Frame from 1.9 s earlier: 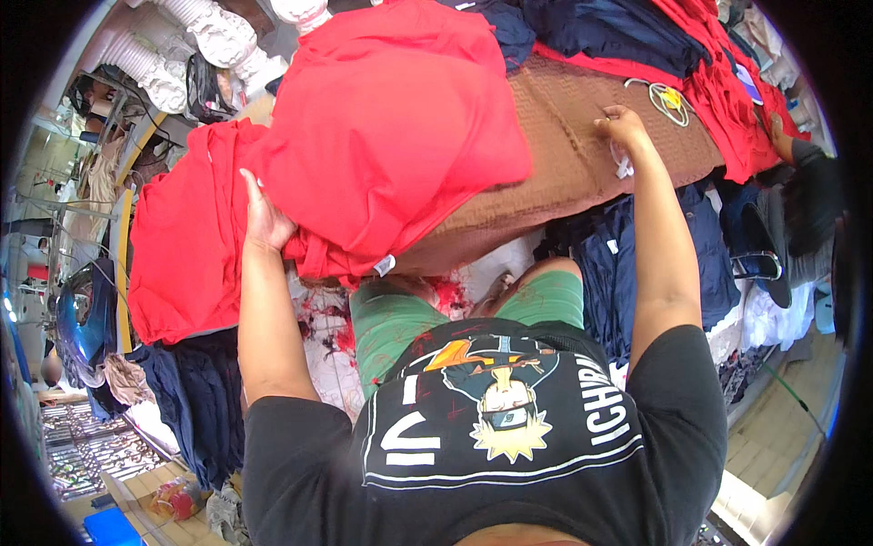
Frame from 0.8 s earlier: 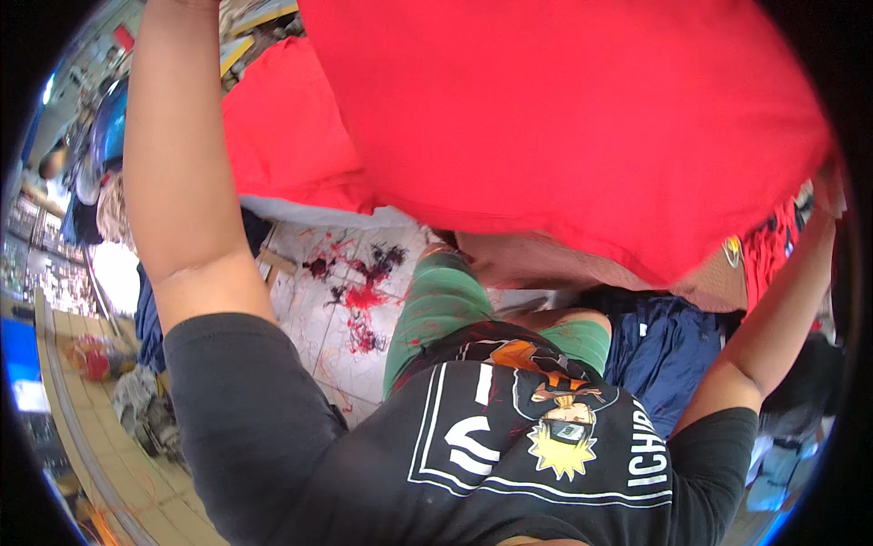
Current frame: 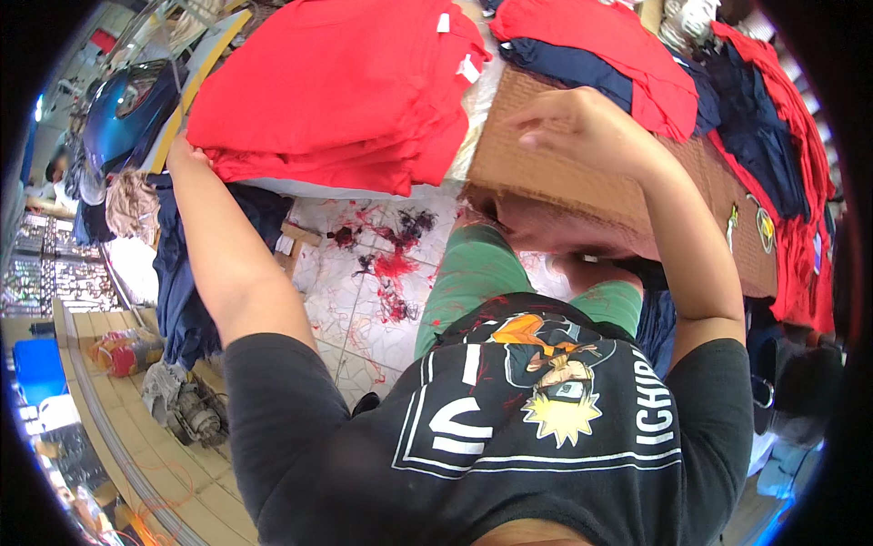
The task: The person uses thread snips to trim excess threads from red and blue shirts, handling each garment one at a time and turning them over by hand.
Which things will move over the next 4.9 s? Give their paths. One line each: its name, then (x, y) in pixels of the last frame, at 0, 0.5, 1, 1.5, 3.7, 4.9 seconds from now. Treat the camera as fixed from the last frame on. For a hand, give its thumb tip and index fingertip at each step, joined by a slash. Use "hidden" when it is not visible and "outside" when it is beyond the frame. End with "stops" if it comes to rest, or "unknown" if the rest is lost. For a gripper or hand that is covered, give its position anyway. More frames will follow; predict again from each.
red shirt: (334, 93) (511, 90) stops
red shirt: (607, 52) (631, 45) (608, 53) (604, 54) (618, 126) (646, 173)
left hand: (182, 116)/(179, 112) (532, 24)/(510, 10) (482, 20)/(467, 19) (478, 28)/(464, 26) outside (681, 242)/(670, 234)
right hand: (531, 140)/(519, 121) (654, 191)/(662, 175) (658, 203)/(663, 192) (656, 200)/(660, 189) unknown

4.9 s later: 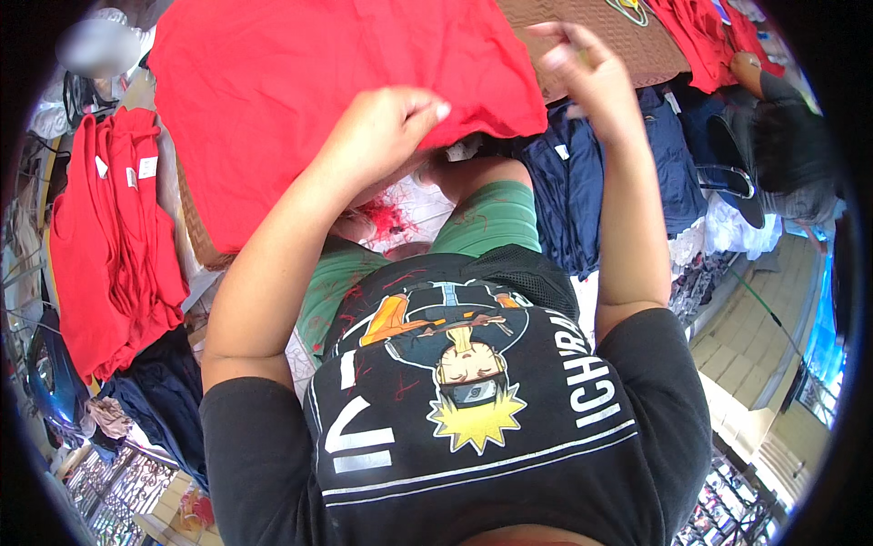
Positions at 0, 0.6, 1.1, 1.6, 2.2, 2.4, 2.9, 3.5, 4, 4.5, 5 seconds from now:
red shirt: (334, 82) (291, 82) (324, 64) (309, 106) (307, 113) (300, 114) (299, 116) (304, 114) (326, 114) (302, 113) (302, 116)
yellow and black thread snips: hidden (505, 85) (618, 13) (478, 103) (490, 86) (459, 97) (473, 84) (483, 99) stops
left hand: (452, 113)/(440, 109) (220, 83)/(228, 77) (148, 31)/(163, 10) (276, 116)/(278, 93) (341, 123)/(348, 94) (389, 136)/(394, 106) (400, 138)/(407, 109) (395, 111)/(394, 105) (282, 91)/(315, 92) (430, 120)/(430, 102) (430, 107)/(422, 96)
right hand: (548, 53)/(542, 33) (455, 83)/(471, 54) (559, 13)/outside (439, 121)/(438, 93) (448, 92)/(451, 84) (428, 98)/(430, 90) (431, 100)/(449, 72) (448, 109)/(457, 99) (449, 104)/(458, 95) (445, 98)/(454, 91) (446, 97)/(456, 93)

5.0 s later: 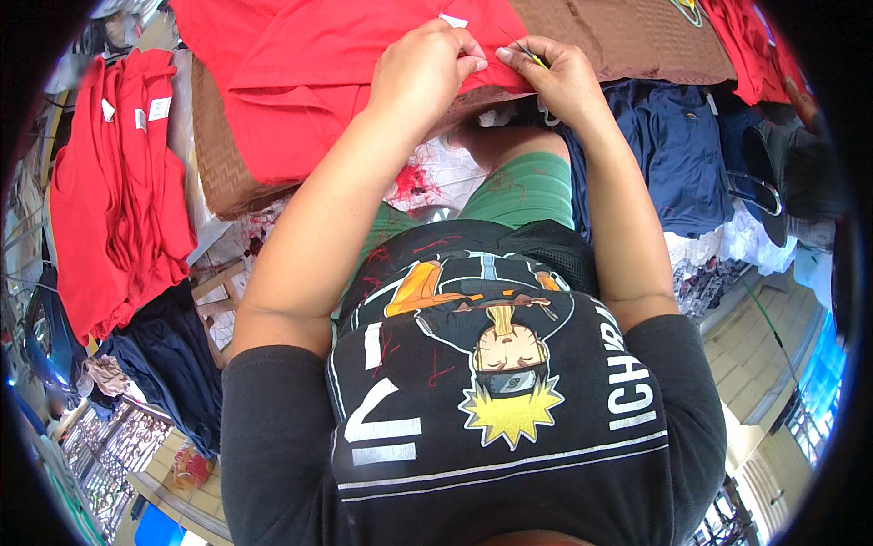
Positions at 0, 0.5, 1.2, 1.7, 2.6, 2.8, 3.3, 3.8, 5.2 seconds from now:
red shirt: (334, 61) (354, 64) (337, 49) (331, 58) (331, 53) (333, 54) (327, 52) (323, 58) (358, 57)
yellow and black thread snips: (533, 57) (531, 58) (489, 61) (489, 62) (501, 70) (483, 83) (498, 58) hidden (541, 49)
left hand: (480, 63)/(471, 51) (366, 35)/(372, 50) (384, 47)/(394, 57) (442, 73)/(431, 53) (437, 82)/(435, 49) (434, 73)/(433, 55) (452, 79)/(451, 59) (449, 54)/(444, 44) (463, 194)/(449, 183)
right hand: (499, 55)/(506, 54) (498, 58)/(507, 57) (461, 66)/(465, 58) (461, 69)/(466, 63) (462, 73)/(474, 60) (457, 88)/(470, 66) (472, 62)/(477, 61) (450, 38)/(447, 28) (517, 45)/(511, 23)

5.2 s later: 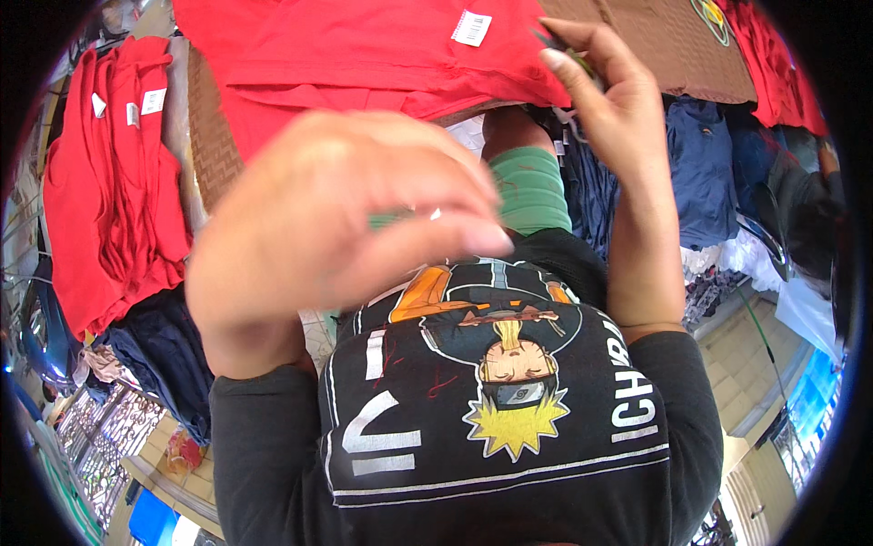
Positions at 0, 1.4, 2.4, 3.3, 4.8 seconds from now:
red shirt: (368, 55) (349, 62) (341, 62) (344, 56) (352, 72)
yellow and black thread snips: (573, 60) (547, 82) (522, 90) (522, 88) (485, 87)
left hand: (491, 243)/(472, 220) (381, 195)/(378, 183) (431, 93)/(436, 75) (419, 90)/(426, 83) (429, 68)/(425, 70)
right hand: (548, 54)/(542, 27) (517, 86)/(521, 54) (501, 97)/(507, 79) (500, 96)/(505, 80) (474, 93)/(472, 77)

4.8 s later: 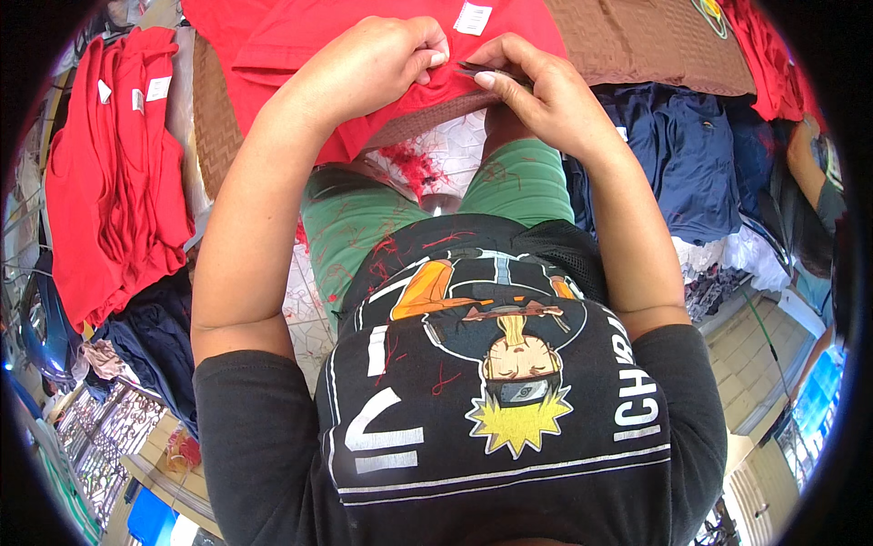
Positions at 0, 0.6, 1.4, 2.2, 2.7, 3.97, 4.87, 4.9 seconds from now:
red shirt: (362, 55) (361, 55) (359, 57) (375, 52) (365, 33) (367, 43) (359, 37) (358, 38)
yellow and black thread snips: (491, 72) (488, 75) (476, 72) (516, 100) (539, 105) (535, 62) (460, 70) (462, 69)
left hand: (437, 53)/(433, 55) (440, 50)/(433, 52) (441, 53)/(437, 53) (337, 85)/(330, 93) (426, 83)/(431, 64) (392, 50)/(396, 47) (437, 62)/(428, 53) (443, 63)/(432, 52)
right hand: (480, 78)/(478, 63) (483, 77)/(482, 62) (475, 75)/(473, 62) (499, 107)/(510, 68) (547, 104)/(541, 82) (523, 67)/(523, 47) (463, 77)/(463, 63) (463, 75)/(464, 61)

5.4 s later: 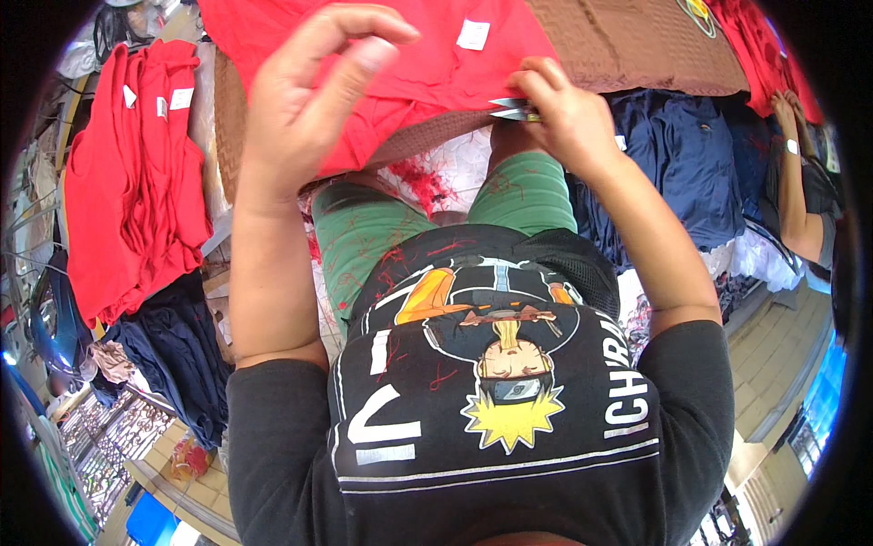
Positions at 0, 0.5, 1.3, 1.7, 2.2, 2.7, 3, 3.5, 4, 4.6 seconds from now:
red shirt: (389, 68) (406, 42) (370, 34) (363, 38) (361, 37) (356, 41) (353, 43) (352, 42) (353, 41) (380, 41)
yellow and black thread snips: (518, 111) (592, 45) (546, 63) (545, 64) (538, 61) (515, 62) (514, 61) (511, 59) (508, 56) (565, 44)
left hand: (395, 65)/(395, 42) (353, 5)/(347, 6) (484, 57)/(480, 40) (472, 40)/(464, 36) (469, 26)/(468, 27) (471, 22)/(472, 21) (473, 21)/(473, 20) (469, 13)/(470, 13) (467, 8)/(465, 12) (363, 95)/(392, 84)
right hand: (527, 110)/(518, 81) (552, 48)/(558, 35) (522, 59)/(521, 43) (521, 59)/(519, 44) (514, 57)/(519, 44) (503, 63)/(507, 51) (501, 62)/(508, 52) (500, 61)/(505, 51) (494, 56)/(499, 43) (543, 39)/(549, 21)

